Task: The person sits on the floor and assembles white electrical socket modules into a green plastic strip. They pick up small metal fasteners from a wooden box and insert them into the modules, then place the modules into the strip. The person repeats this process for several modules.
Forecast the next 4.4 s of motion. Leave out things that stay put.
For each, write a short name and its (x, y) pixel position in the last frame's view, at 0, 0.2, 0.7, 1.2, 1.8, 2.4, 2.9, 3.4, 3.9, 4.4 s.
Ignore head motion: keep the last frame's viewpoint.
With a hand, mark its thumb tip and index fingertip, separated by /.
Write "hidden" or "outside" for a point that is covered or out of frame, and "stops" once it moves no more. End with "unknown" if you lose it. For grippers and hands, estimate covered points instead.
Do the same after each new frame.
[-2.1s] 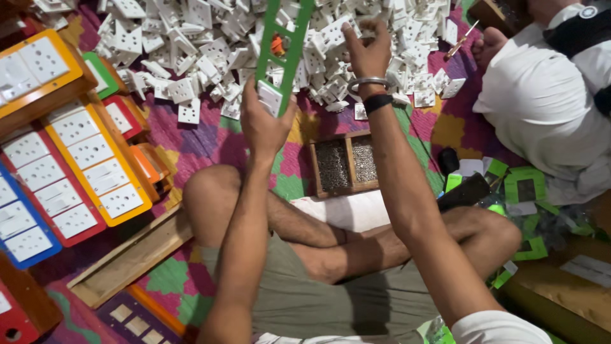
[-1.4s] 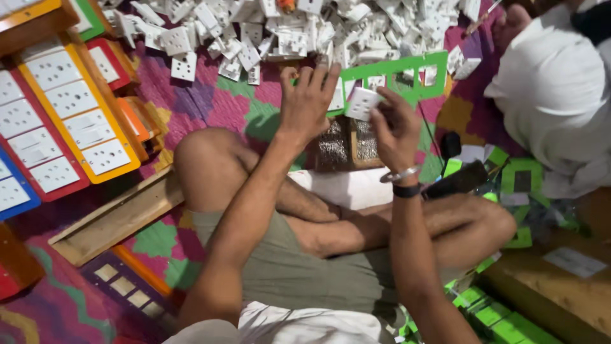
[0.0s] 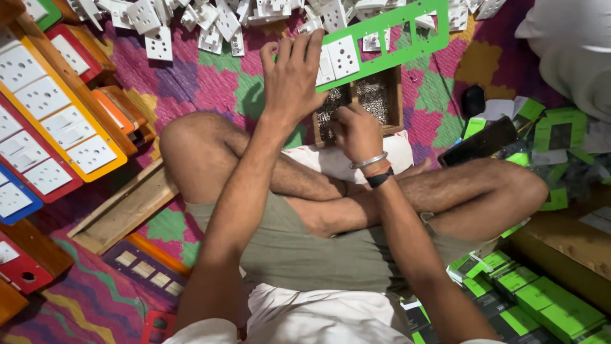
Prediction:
green plastic strip: (363, 48) (362, 53) (364, 63) (365, 73) (375, 60) (353, 51) (363, 78) (363, 77) (371, 96) (373, 95)
white socket module: (343, 55) (346, 60) (350, 72) (354, 79) (359, 68) (339, 56) (351, 82) (351, 81) (359, 97) (361, 97)
left hand: (329, 79)/(316, 29) (324, 88)/(321, 33) (325, 96)/(328, 43) (328, 105)/(331, 51) (343, 93)/(331, 42) (325, 84)/(308, 30) (322, 103)/(332, 51) (320, 103)/(330, 54) (328, 115)/(344, 64) (331, 115)/(347, 67)
right hand: (334, 123)/(336, 121) (357, 100)/(360, 98) (364, 93)/(362, 93) (363, 95)/(365, 90) (368, 85)/(379, 97) (331, 122)/(334, 119) (364, 99)/(366, 95) (370, 103)/(366, 89) (372, 88)/(370, 82) (366, 86)/(374, 86)

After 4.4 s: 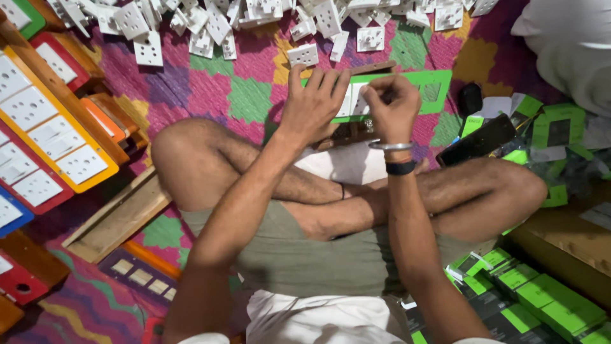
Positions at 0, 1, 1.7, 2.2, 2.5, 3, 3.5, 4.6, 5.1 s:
green plastic strip: (372, 96) (378, 63) (335, 58) (338, 54) (340, 57) (352, 68) (352, 70) (340, 56) (333, 47)
white socket module: (360, 98) (361, 75) (337, 56) (338, 54) (341, 57) (351, 70) (351, 71) (340, 58) (334, 47)
left hand: (331, 117)/(343, 68) (340, 117)/(357, 80) (313, 81)/(319, 45) (310, 79)/(321, 45) (313, 82)/(323, 48) (324, 90)/(336, 58) (324, 93)/(335, 61) (306, 75)/(331, 56) (307, 69)/(319, 36)
right hand: (366, 85)/(374, 85) (407, 76)/(399, 74) (346, 117)/(349, 115) (352, 115)/(352, 112) (356, 108)/(358, 103) (367, 82)/(360, 81) (362, 80)/(361, 78) (364, 92)/(356, 81) (374, 84)/(370, 95)

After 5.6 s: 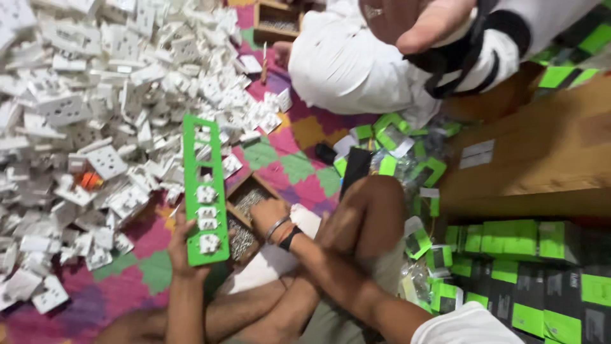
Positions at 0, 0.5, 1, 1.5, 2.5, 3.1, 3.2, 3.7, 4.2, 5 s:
green plastic strip: (204, 189) (205, 191) (210, 198) (225, 205) (234, 203) stops
white socket module: (205, 194) (206, 196) (211, 200) (226, 209) (231, 219) (227, 216) (228, 217) (231, 216) (230, 216) (232, 205)
left hand: (194, 222)/(193, 196) (195, 222)/(194, 200) (201, 221)/(199, 200) (216, 231)/(214, 206) (226, 230)/(226, 209) (223, 227)/(223, 207) (223, 228)/(223, 207) (227, 229)/(226, 207) stops
right hand: (260, 223)/(261, 221) (255, 218)/(257, 214) (248, 207)/(254, 205) (248, 191)/(248, 188) (238, 206)/(237, 202) (233, 207)/(233, 202) (232, 207)/(232, 202) (233, 202)/(236, 199) (238, 199)/(245, 191) (242, 267)/(258, 241)

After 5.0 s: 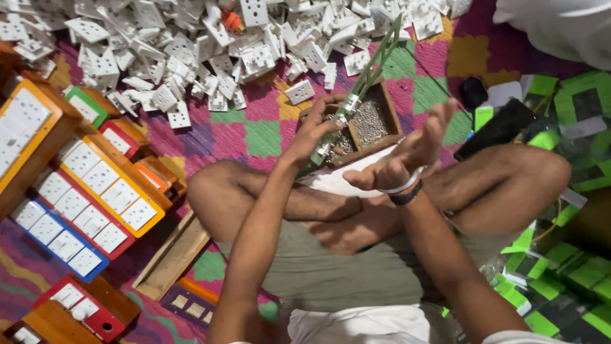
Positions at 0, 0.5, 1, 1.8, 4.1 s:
green plastic strip: (353, 100) (355, 98) (358, 100) (358, 100) (339, 79)
white socket module: (351, 103) (349, 110) (351, 114) (351, 115) (329, 85)
left hand: (338, 126)/(343, 101) (335, 129)/(342, 104) (342, 131)/(350, 102) (342, 134)/(351, 104) (318, 114)/(302, 66)
right hand: (352, 177)/(398, 165) (358, 105)/(368, 89) (358, 104)/(367, 98) (360, 105)/(367, 98) outside

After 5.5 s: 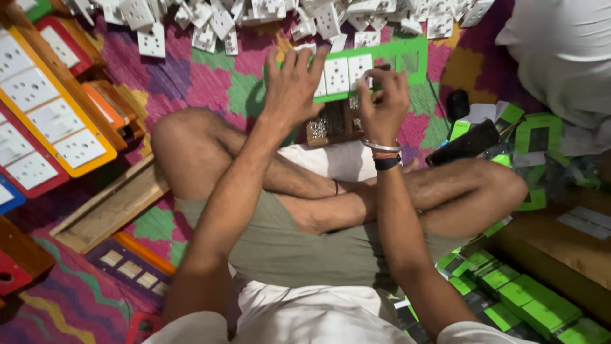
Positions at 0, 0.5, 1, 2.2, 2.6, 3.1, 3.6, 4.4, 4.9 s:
green plastic strip: (347, 73) (332, 58) (335, 61) (343, 73) (341, 75) (339, 71) (334, 65) (343, 85) (345, 92)
white socket module: (336, 75) (320, 63) (322, 66) (330, 76) (330, 79) (327, 74) (322, 69) (331, 87) (333, 94)
white socket module: (360, 71) (342, 53) (345, 57) (352, 71) (352, 74) (351, 66) (344, 61) (354, 85) (355, 94)
left hand: (319, 99)/(320, 45) (308, 89)/(299, 38) (308, 93)/(302, 41) (311, 103)/(314, 48) (313, 105)/(316, 50) (317, 96)/(309, 49) (311, 96)/(302, 45) (310, 110)/(321, 58) (309, 113)/(326, 62)
right hand: (362, 83)/(370, 77) (322, 121)/(320, 119) (323, 123)/(328, 120) (359, 89)/(359, 85) (358, 86)/(360, 84) (351, 91)/(360, 99) (321, 123)/(320, 121) (373, 91)/(370, 85) (365, 86)/(365, 83)

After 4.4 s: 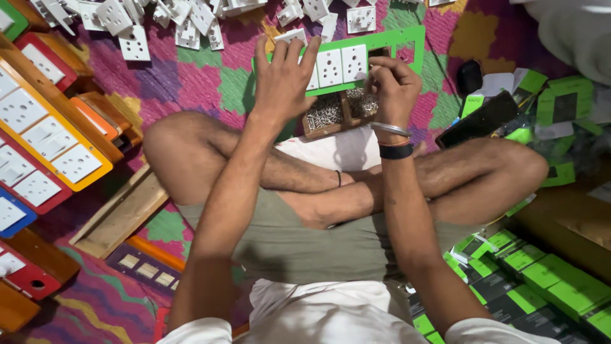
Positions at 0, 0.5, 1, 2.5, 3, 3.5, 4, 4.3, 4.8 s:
green plastic strip: (342, 64) (345, 72) (346, 69) (319, 58) (321, 58) (327, 62) stops
white socket module: (329, 68) (332, 75) (333, 71) (317, 62) (319, 62) (323, 68) stops
white socket module: (354, 63) (356, 72) (357, 67) (332, 34) (334, 35) (339, 41) stops
left hand: (310, 95)/(315, 37) (309, 98)/(320, 41) (313, 96)/(317, 42) (301, 67)/(313, 20) (302, 68)/(316, 22) (306, 71)/(322, 25) (311, 71)/(327, 32) (312, 71)/(328, 33) (304, 66)/(325, 32)
right hand: (376, 67)/(373, 61) (366, 63)/(366, 59) (371, 53)/(387, 59) (351, 102)/(348, 99) (356, 74)/(358, 69) (360, 62)/(358, 59) (360, 57)/(356, 58) (359, 56)/(355, 59) (355, 54)/(358, 52)

